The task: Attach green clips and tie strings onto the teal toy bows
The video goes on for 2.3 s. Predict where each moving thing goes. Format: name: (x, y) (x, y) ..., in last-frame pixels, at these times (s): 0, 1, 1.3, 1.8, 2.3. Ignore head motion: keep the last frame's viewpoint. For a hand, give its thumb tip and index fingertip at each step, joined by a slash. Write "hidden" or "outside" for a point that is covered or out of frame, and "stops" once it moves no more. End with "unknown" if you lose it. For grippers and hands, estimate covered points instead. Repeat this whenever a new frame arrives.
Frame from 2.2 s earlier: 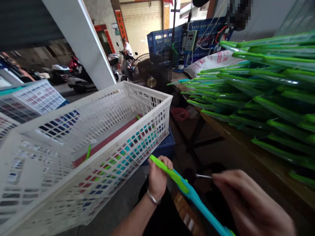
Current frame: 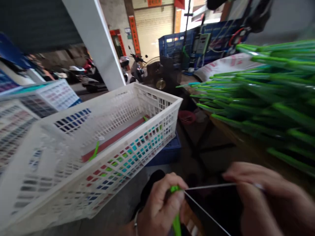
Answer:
teal and green toy bow: (177, 220) (184, 231) (188, 235) outside outside
white string: (207, 187) (188, 194) (187, 192) (192, 195) (190, 200)
left hand: (181, 189)/(187, 190) (186, 186)/(185, 199) (192, 193)/(191, 199) (192, 195)/(189, 203) (190, 193)/(186, 204)

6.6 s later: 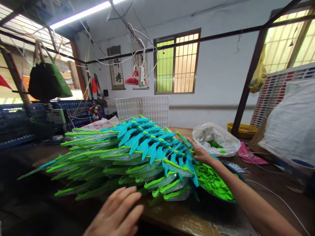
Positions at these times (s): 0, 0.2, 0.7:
left hand: (129, 216)/(142, 209) (170, 190)/(174, 180) (166, 168)/(169, 166)
right hand: (192, 153)/(186, 138) (182, 153)/(178, 143) (175, 153)/(174, 148)

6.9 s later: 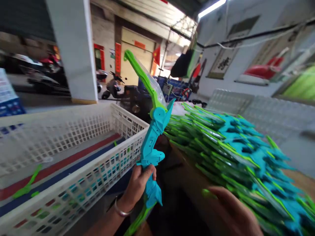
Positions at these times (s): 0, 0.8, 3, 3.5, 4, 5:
teal and green toy bow: (149, 152) (163, 164) hidden hidden (147, 212) outside
small green clip: (208, 193) (169, 175) hidden hidden hidden hidden
small green clip: hidden hidden hidden hidden outside (158, 235)
left hand: (153, 164)/(154, 174) (166, 178)/(164, 175) unknown
right hand: (199, 192)/(195, 188) (175, 177)/(172, 176) outside outside (304, 235)/(310, 234) outside

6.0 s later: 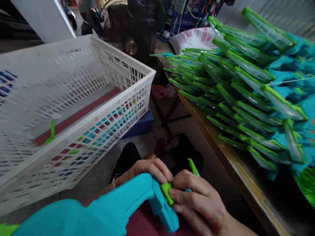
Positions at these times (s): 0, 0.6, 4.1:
teal and green toy bow: (148, 190) (152, 181) (173, 169)
small green clip: (167, 193) (166, 179) (167, 177)
left hand: (154, 192)/(165, 184) (157, 194)/(164, 175) (170, 173)/(168, 169)
right hand: (179, 209)/(167, 198) (165, 201)/(165, 181) (181, 142)/(180, 140)

